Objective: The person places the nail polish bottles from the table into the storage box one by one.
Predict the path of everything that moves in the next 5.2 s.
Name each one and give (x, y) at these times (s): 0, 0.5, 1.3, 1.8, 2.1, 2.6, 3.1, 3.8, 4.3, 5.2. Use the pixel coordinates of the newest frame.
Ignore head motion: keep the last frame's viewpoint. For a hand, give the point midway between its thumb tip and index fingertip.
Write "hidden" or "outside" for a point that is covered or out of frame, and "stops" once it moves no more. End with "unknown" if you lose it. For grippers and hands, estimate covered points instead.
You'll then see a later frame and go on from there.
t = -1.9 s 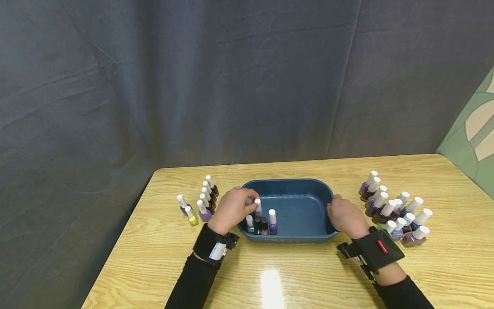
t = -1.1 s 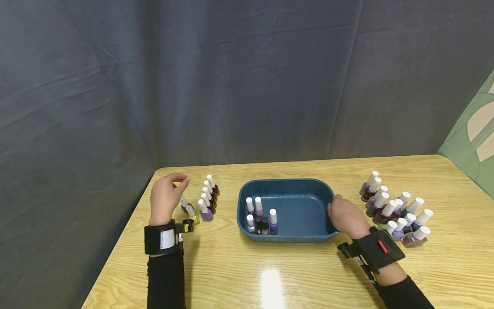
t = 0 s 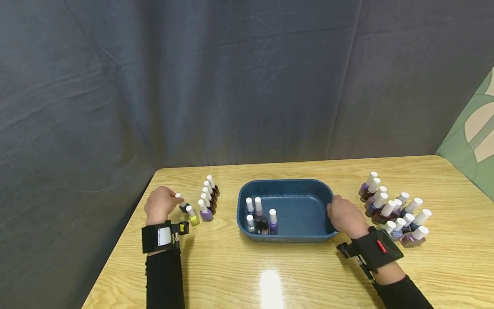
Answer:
dark blue nail polish bottle: (183, 204) (197, 186) (270, 199) (269, 203) (268, 208) stops
yellow nail polish bottle: (192, 216) (192, 216) (192, 216) (192, 216) (192, 216) (192, 216) (192, 216) (192, 216) (192, 216) (178, 204)
left hand: (184, 204) (199, 181) (275, 194) (274, 198) (274, 201) (274, 204) (274, 204) (234, 185) (193, 207) (180, 199)

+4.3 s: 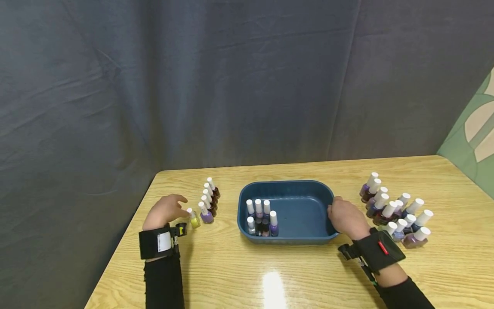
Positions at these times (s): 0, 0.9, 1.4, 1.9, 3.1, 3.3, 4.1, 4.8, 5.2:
yellow nail polish bottle: (194, 218) (179, 206) (194, 190) (253, 192) (285, 231) stops
left hand: (194, 209) (181, 201) (193, 184) (253, 185) (292, 229) (290, 230) (239, 192) (202, 209) (206, 211)

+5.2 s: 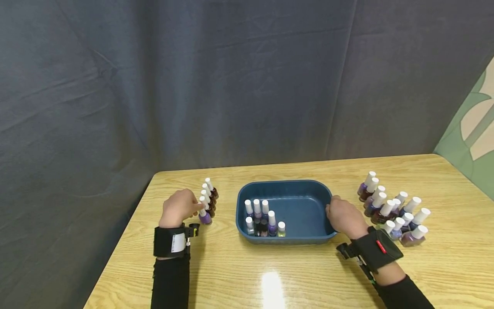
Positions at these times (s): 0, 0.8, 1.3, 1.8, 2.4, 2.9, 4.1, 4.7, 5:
purple nail polish bottle: (204, 215) (207, 213) (230, 191) (248, 189) (245, 200) stops
dark red nail polish bottle: (208, 208) (208, 208) (208, 208) (208, 208) (208, 208) (208, 208) (207, 208) (209, 208) (211, 197)
left hand: (204, 211) (207, 210) (230, 186) (246, 188) (248, 198) (255, 197) (208, 204) (207, 202) (212, 193)

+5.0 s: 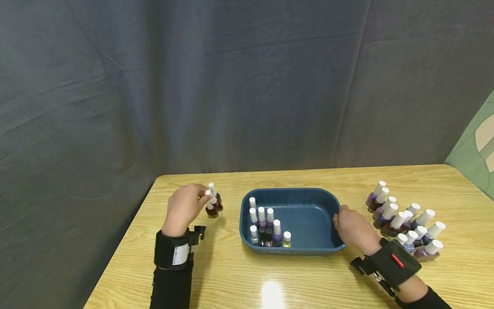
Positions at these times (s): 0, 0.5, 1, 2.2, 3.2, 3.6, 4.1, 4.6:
dark red nail polish bottle: (215, 203) (239, 177) (262, 193) (260, 206) stops
left hand: (215, 199) (239, 175) (265, 188) (267, 203) (213, 198) (213, 205) stops

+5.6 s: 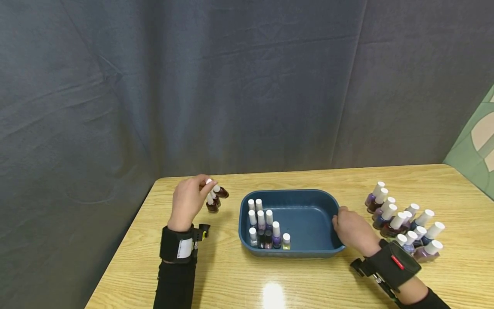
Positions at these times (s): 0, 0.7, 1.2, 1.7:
dark red nail polish bottle: (218, 190) (256, 189) (269, 193) (268, 198)
left hand: (220, 184) (255, 184) (273, 189) (275, 195)

